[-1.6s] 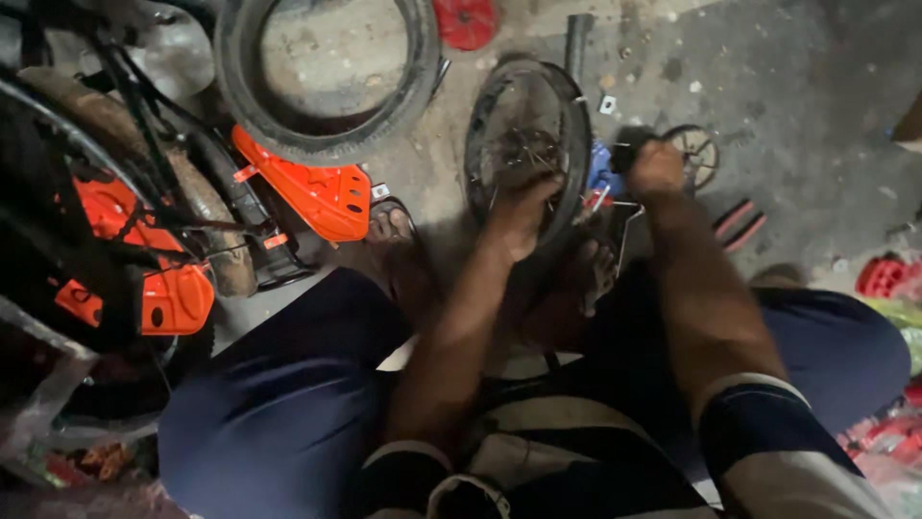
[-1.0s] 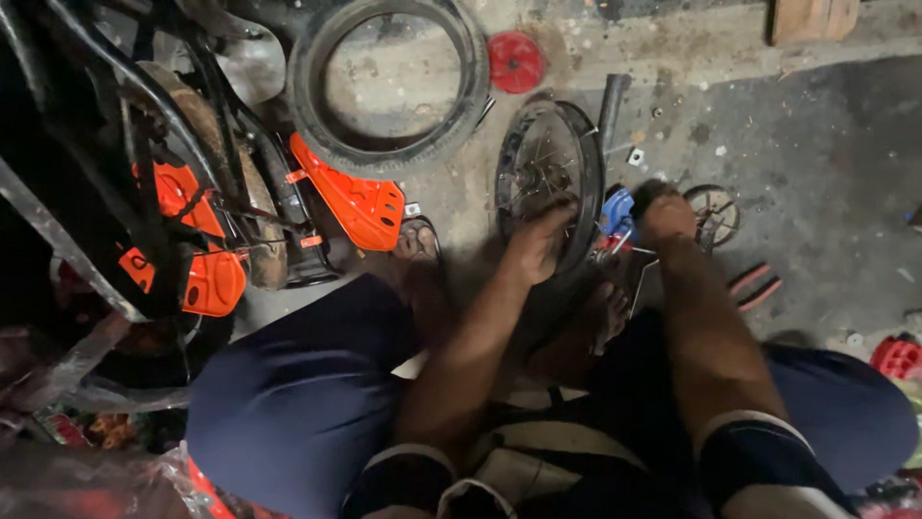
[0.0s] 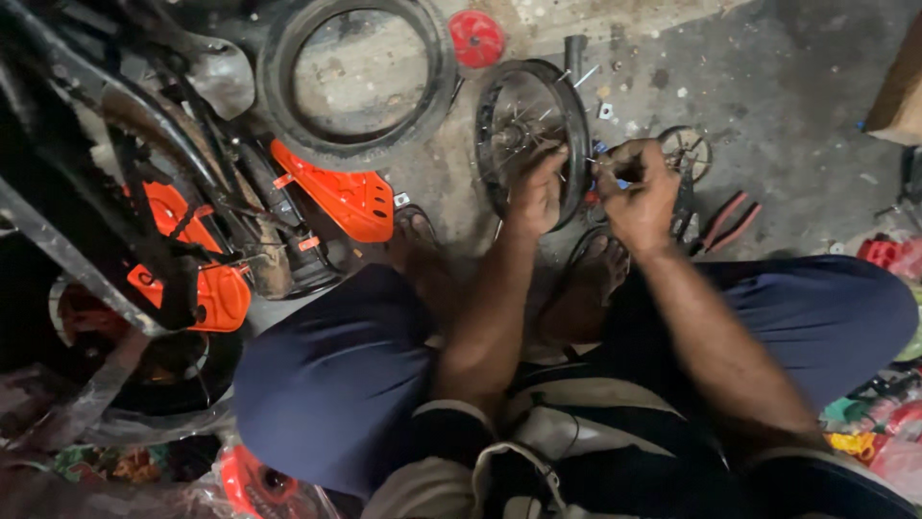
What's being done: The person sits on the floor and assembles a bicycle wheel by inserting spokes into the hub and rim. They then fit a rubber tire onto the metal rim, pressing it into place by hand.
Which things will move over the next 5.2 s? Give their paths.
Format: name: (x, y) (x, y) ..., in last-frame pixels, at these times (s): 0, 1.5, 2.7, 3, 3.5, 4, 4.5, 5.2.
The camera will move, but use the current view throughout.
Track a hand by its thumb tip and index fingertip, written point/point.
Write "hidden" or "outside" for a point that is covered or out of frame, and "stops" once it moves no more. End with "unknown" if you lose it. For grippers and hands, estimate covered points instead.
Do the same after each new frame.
left hand: (562, 150)/(577, 148) (558, 166)/(564, 151) (563, 164)/(578, 159) (567, 170)/(568, 181) (565, 169)/(571, 166) (560, 167)/(566, 163) (561, 167)/(564, 158) (565, 167)/(574, 160)
right hand: (600, 164)/(618, 157) (581, 158)/(600, 138) (580, 127)/(581, 106) (578, 120)/(578, 102) (575, 109)/(575, 92) (552, 123)/(552, 105) (587, 109)/(585, 97) (578, 107)/(577, 95)

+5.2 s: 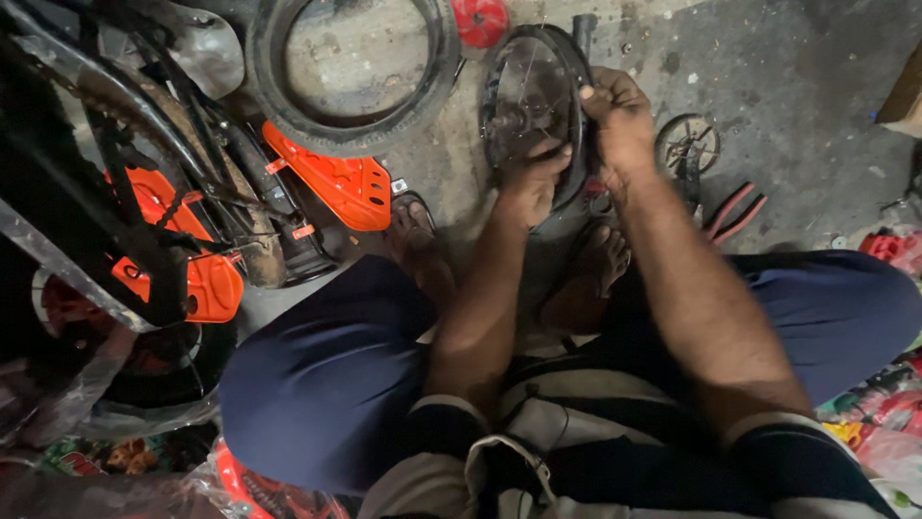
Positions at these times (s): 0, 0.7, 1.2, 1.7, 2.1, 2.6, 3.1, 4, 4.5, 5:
left hand: (569, 152)/(578, 145) (555, 160)/(565, 145) (556, 151)/(565, 141) (550, 159)/(553, 149) (555, 155)/(558, 155) (557, 147)/(563, 140) (557, 149)/(566, 137) (555, 148)/(563, 136) stops
right hand: (585, 89)/(585, 77) (583, 91)/(587, 78) (662, 108)/(664, 96) (646, 138)/(651, 143) (645, 122)/(637, 111) (575, 173)/(585, 167) (574, 173)/(586, 169) (571, 170)/(574, 152) (572, 171)/(574, 158) (571, 172)/(574, 162)

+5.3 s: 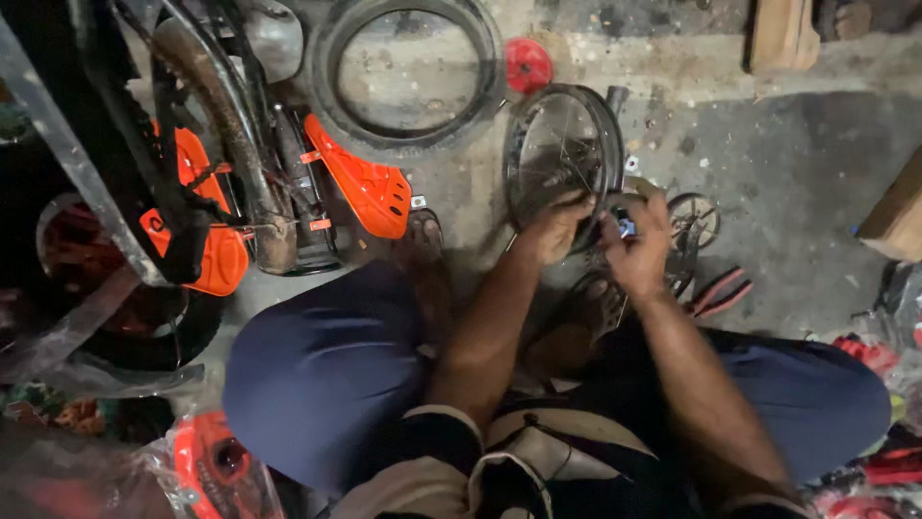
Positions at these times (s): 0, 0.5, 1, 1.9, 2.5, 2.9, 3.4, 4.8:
black spoked bicycle wheel rim with hub: (563, 169) (564, 170) (563, 172) (562, 170) (557, 170) (563, 169) (603, 189) (583, 186)
left hand: (593, 200)/(599, 200) (592, 201)/(598, 194) (589, 208)/(595, 197) (588, 203)/(592, 191) (589, 198)/(595, 189) (595, 200)/(594, 187) (594, 212)/(571, 191) (590, 217)/(589, 215)
right hand: (609, 217)/(614, 199) (607, 222)/(609, 209) (604, 223)/(611, 205) (606, 218)/(609, 204) (600, 218)/(605, 203) (595, 213)/(614, 193) (629, 202)/(669, 168) (611, 181)/(647, 139)

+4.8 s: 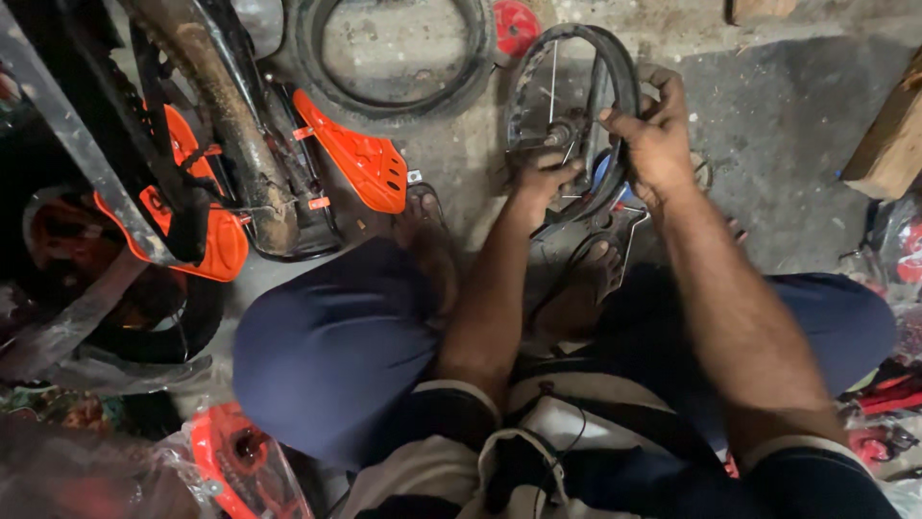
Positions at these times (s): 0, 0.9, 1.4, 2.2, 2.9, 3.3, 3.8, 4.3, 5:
small metal spoke nipple: hidden hidden hidden hidden hidden (645, 126) (614, 155) (611, 160) hidden
right hand: (604, 116)/(637, 69) (605, 106)/(609, 87) (623, 104)/(625, 100) (669, 133)/(668, 126) (632, 180)/(634, 181) (653, 144)/(649, 136) (615, 163)/(632, 155) (618, 166)/(630, 160) (607, 164)/(615, 155)

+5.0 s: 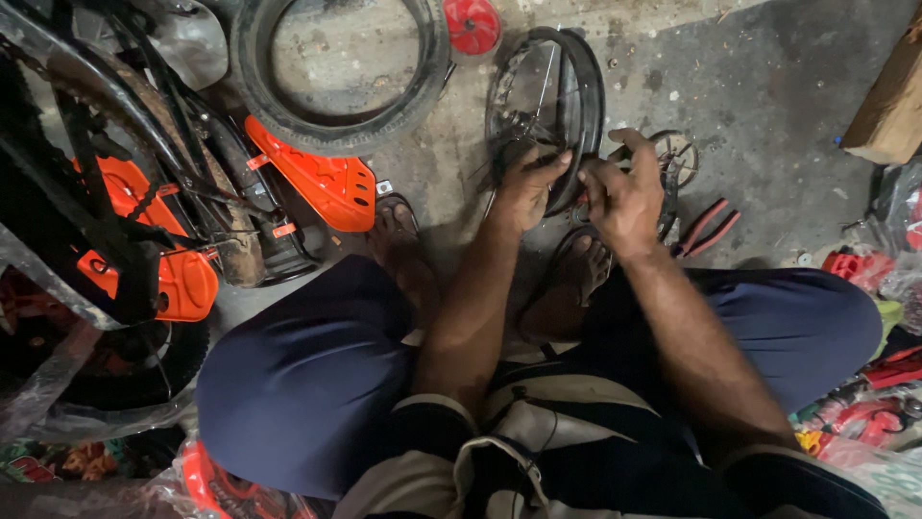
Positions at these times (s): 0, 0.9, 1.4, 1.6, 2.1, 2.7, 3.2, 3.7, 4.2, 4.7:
left hand: (564, 156)/(566, 154) (565, 157)/(566, 153) (563, 154)/(563, 152) (562, 154)/(560, 150) (560, 161)/(562, 154) (562, 160)/(565, 147) (555, 147)/(560, 157) (564, 163)/(578, 160) (540, 170)/(548, 160) (548, 179)/(554, 167)
right hand: (583, 173)/(590, 163) (580, 177)/(591, 159) (580, 172)/(593, 159) (579, 174)/(588, 157) (577, 172)/(586, 158) (575, 177)/(585, 161) (569, 178)/(580, 152) (576, 136)/(596, 106) (567, 130)/(582, 89) (569, 128)/(582, 89)

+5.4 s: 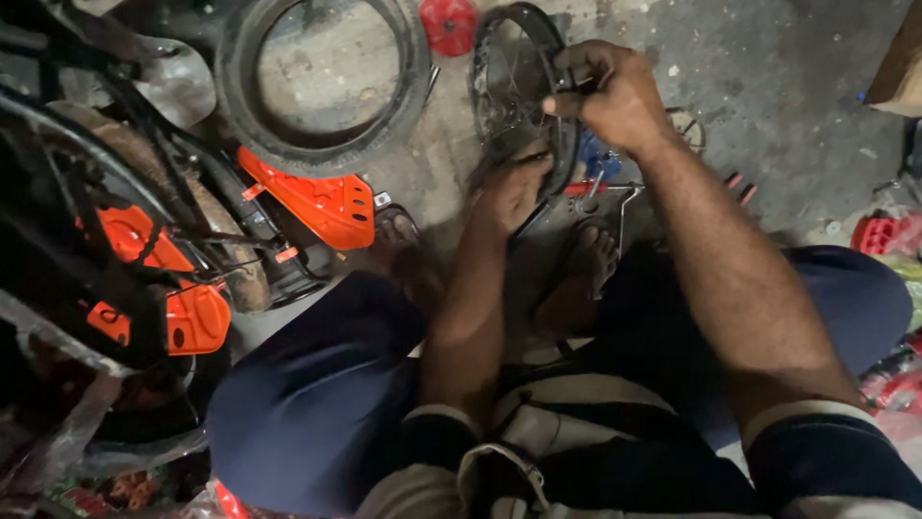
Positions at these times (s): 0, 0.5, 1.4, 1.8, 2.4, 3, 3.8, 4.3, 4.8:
black spoked bicycle wheel rim with hub: (524, 112) (505, 107) (513, 107) (508, 107) (513, 100) (514, 102) stops
small metal spoke nipple: hidden hidden hidden (578, 154) (561, 164) (558, 159) hidden hidden hidden
left hand: (534, 179)/(544, 161) (532, 169)/(538, 164) (539, 157)/(543, 139) (540, 149)/(550, 139) (539, 143)/(545, 139) (547, 145)/(549, 140) stops
right hand: (548, 105)/(560, 66) (635, 127)/(644, 119) (620, 140)/(645, 121) (591, 161)/(587, 149) (567, 163)/(571, 152) (563, 161)/(569, 152) (561, 165)/(559, 154) (558, 171)/(557, 154) (551, 171)/(553, 152)

